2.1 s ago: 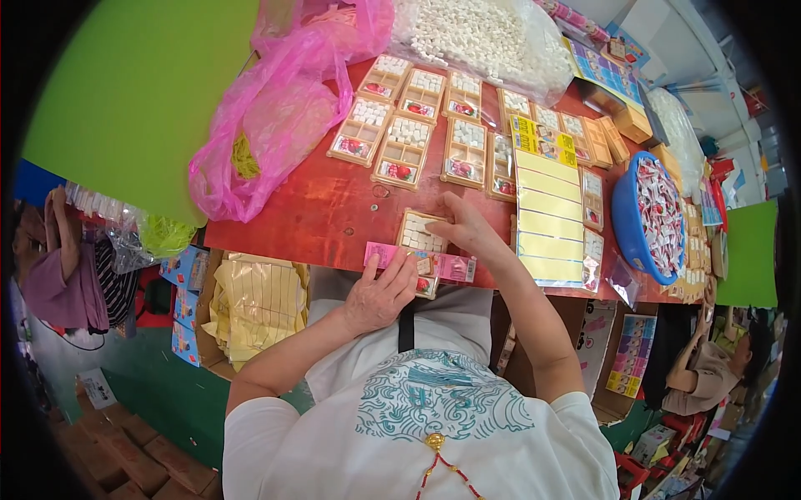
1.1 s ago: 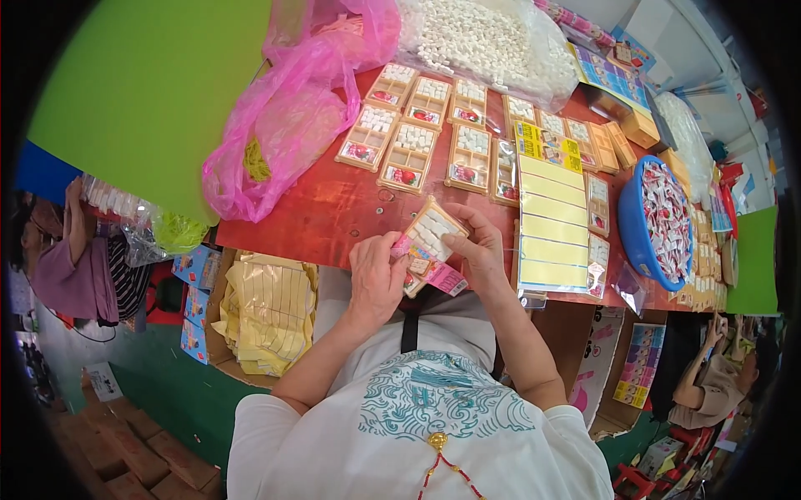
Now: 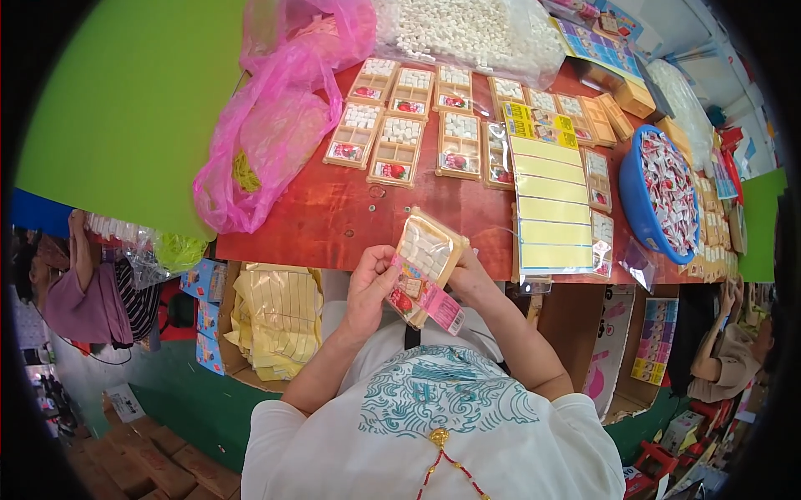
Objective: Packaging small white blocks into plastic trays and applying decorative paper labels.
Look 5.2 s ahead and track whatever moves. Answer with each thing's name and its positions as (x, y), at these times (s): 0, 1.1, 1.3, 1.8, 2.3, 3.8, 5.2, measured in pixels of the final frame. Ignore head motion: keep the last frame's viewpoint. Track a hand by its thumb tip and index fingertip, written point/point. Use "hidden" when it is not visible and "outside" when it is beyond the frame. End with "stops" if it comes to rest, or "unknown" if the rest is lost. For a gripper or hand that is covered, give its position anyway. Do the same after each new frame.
tan plastic tray of white blocks (pink-labelled): (422, 265) (416, 272) (398, 262) (400, 269) (404, 265) (406, 259) (411, 252)
pink paper label strip: (422, 291) (425, 290) (413, 279) (412, 296) (407, 294) (429, 265) (416, 268)
left hand: (394, 266)/(398, 253) (402, 269)/(410, 256) (384, 260)/(392, 240) (380, 254)/(395, 245) (388, 253)/(390, 233) (400, 271)/(395, 248) (403, 259)/(404, 244)
right hand: (421, 267)/(410, 246) (430, 262)/(417, 251) (443, 260)/(431, 243) (437, 299)/(429, 294) (425, 302)/(418, 293) (428, 289)/(425, 277) (423, 291)/(427, 255)

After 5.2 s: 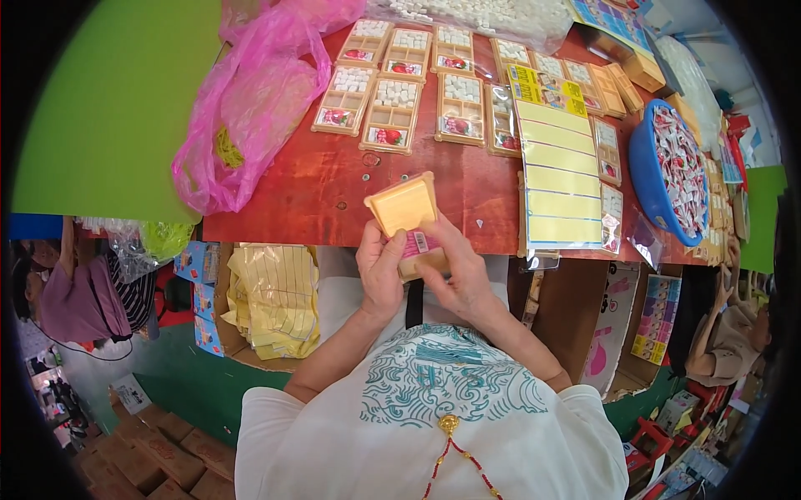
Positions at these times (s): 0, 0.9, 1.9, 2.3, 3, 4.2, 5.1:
tan plastic tray of white blocks (pink-labelled): (409, 225) (417, 232) (435, 242) (499, 270) hidden hidden hidden
pink paper label strip: (416, 242) (421, 246) (443, 261) (511, 290) hidden hidden hidden
yellow label backing sheet: (557, 159) (557, 159) (557, 159) (557, 159) (557, 159) (572, 153) (595, 157)
yellow paper label strip: (549, 100) (549, 100) (549, 100) (549, 100) (549, 100) (554, 98) (570, 102)
left hand: (401, 233)/(402, 216) (394, 228)/(403, 207) (410, 245)/(446, 222) (489, 292)/(500, 279) (504, 204)/(502, 183) (504, 178)/(510, 169) (520, 193)/(525, 179)
right hand: (423, 267)/(427, 228) (438, 226)/(431, 226) (456, 262)/(466, 231) (503, 301)/(506, 287) (568, 307)/(584, 302) (541, 164)/(548, 146) (559, 147)/(562, 144)

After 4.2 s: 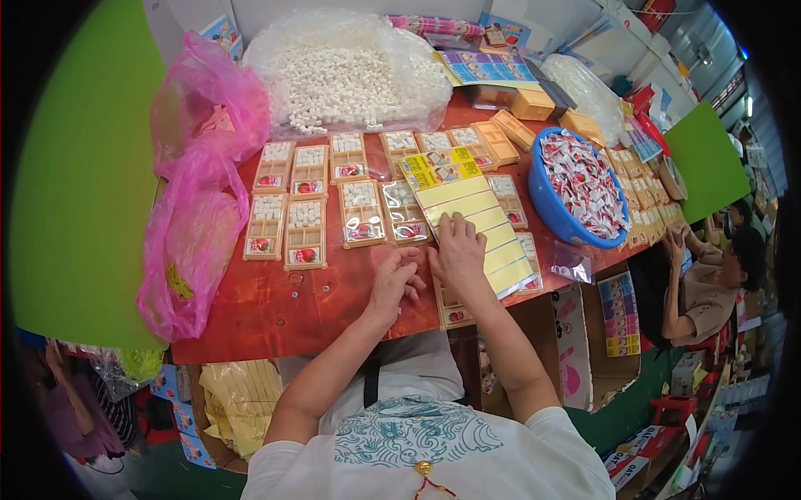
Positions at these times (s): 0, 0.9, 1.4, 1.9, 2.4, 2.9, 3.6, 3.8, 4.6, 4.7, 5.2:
yellow label backing sheet: (469, 219) (496, 212) (503, 218) (505, 229) stops
tan plastic tray of white blocks (yellow-labelled): (453, 300) (453, 300) (446, 287) (393, 292) (391, 292) (382, 290) (379, 296) (370, 306) (356, 302) stops
yellow paper label strip: (443, 174) (461, 170) (464, 177) (473, 186) stops
left hand: (413, 263)/(418, 253) (429, 273)/(433, 257) (451, 335)/(464, 302) (403, 345)/(413, 308) (411, 341)/(423, 325) (402, 331)/(410, 315) (398, 344)/(393, 312) (374, 349)/(372, 320) (375, 333)/(362, 290) stops
right hand: (445, 239)/(446, 221) (461, 215)/(463, 211) (481, 223)/(480, 221) (429, 284)/(437, 260) (435, 303)/(438, 279) (414, 283)/(415, 258) (404, 287)/(399, 270) (400, 302)/(395, 283) (388, 317)/(373, 292) (391, 314)/(379, 290) (477, 239)/(475, 220)

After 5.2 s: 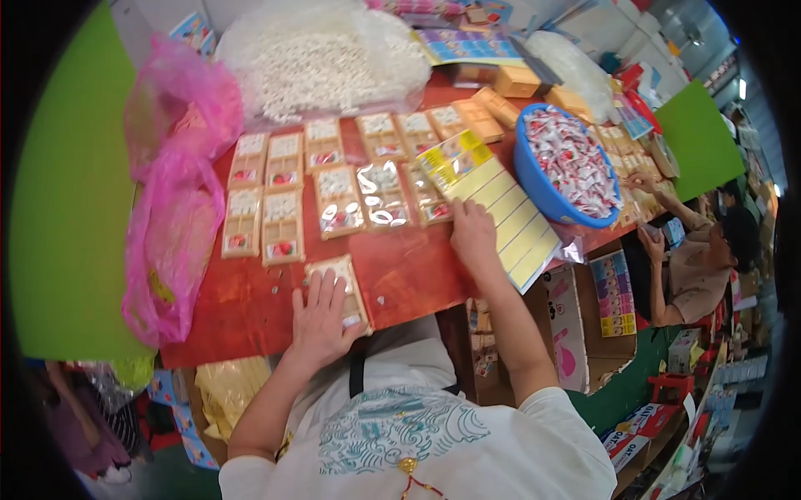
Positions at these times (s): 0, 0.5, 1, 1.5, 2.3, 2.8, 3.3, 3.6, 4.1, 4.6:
yellow label backing sheet: (492, 207) (455, 226) (393, 251) (399, 259) (413, 266) (416, 284) (414, 292) (413, 297) (429, 192) (415, 176)
yellow paper label strip: (459, 165) (401, 183) (339, 234) (351, 235) (368, 246) (374, 248) (372, 254) (367, 259) (508, 115) (570, 167)
left hand: (359, 324)/(339, 280) (354, 317)/(335, 279) (343, 278)/(353, 277) (350, 281)/(357, 282) (366, 292)/(377, 294) (367, 290)/(378, 294) (364, 295)/(376, 294) (365, 302)/(377, 294) (359, 213)/(373, 212) (367, 177)/(361, 167)
right hand: (461, 221)/(458, 202) (448, 250)/(434, 224) (390, 303)/(371, 280) (385, 311)/(367, 288) (377, 293)/(376, 290) (377, 283)/(376, 280) (376, 287)/(375, 282) (375, 286)/(375, 283) (567, 122)/(553, 108) (603, 174)/(601, 165)

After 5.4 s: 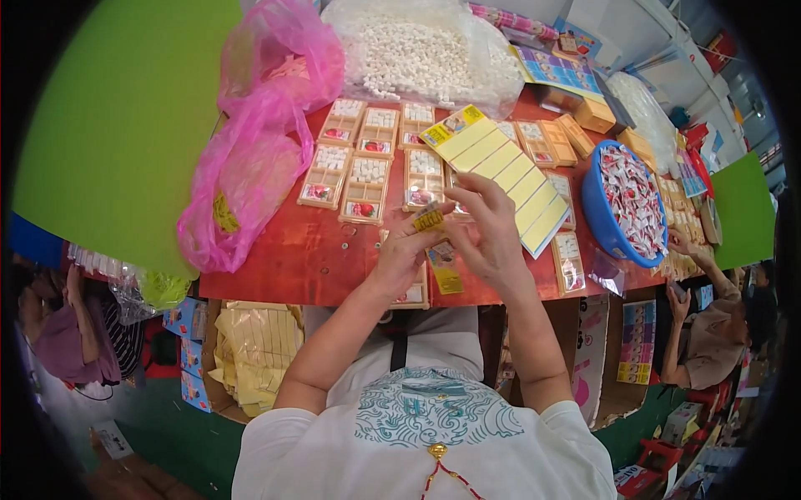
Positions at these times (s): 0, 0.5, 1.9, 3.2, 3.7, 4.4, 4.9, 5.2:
tan plastic tray of white blocks (yellow-labelled): (404, 272) (404, 272) (404, 269) (405, 270) (404, 274) (413, 286) (404, 291) (393, 286)
yellow paper label strip: (437, 246) (466, 233) (402, 276) (400, 276) (406, 284) (414, 297) (403, 305) (392, 298)
left hand: (437, 230)/(447, 205) (430, 268)/(445, 262) (398, 327)/(404, 310) (410, 309)/(409, 287) (406, 316)/(409, 295) (400, 330)/(408, 311) (385, 313)/(393, 290) (376, 300)/(386, 287)
right hand: (460, 216)/(456, 197) (496, 212)/(505, 184) (415, 270)/(421, 268) (429, 271)/(421, 253) (419, 248)/(420, 236) (431, 271)/(425, 250) (421, 274)/(413, 250) (443, 261)/(436, 235)

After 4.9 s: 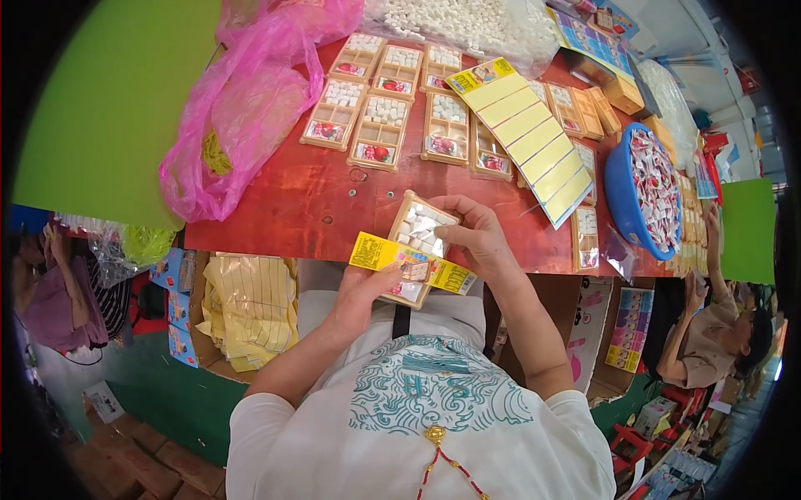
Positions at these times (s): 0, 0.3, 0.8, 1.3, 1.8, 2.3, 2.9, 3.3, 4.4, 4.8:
tan plastic tray of white blocks (yellow-labelled): (416, 249) (403, 242) (426, 237) (453, 224) (449, 250) (414, 330) (407, 342) (411, 328) (411, 308) (410, 305)
yellow paper label strip: (414, 265) (402, 256) (423, 254) (451, 243) (452, 269) (424, 304) (420, 312) (426, 305) (422, 289) (420, 286)
left hand: (395, 273)/(403, 247) (384, 257)/(395, 242) (405, 259)/(414, 238) (382, 264)/(380, 242) (399, 258)/(405, 259) (420, 300)/(435, 294) (414, 298)/(421, 300) (391, 301)/(430, 305) (405, 279)/(420, 289) (414, 291)/(434, 291)
right hand: (438, 232)/(429, 203) (462, 219)/(455, 189) (438, 255)/(433, 233) (466, 241)/(464, 219) (464, 267)/(450, 233) (445, 333)/(446, 318) (447, 338)/(443, 326) (446, 329)/(442, 315) (443, 312)/(438, 308) (446, 312)/(438, 303)

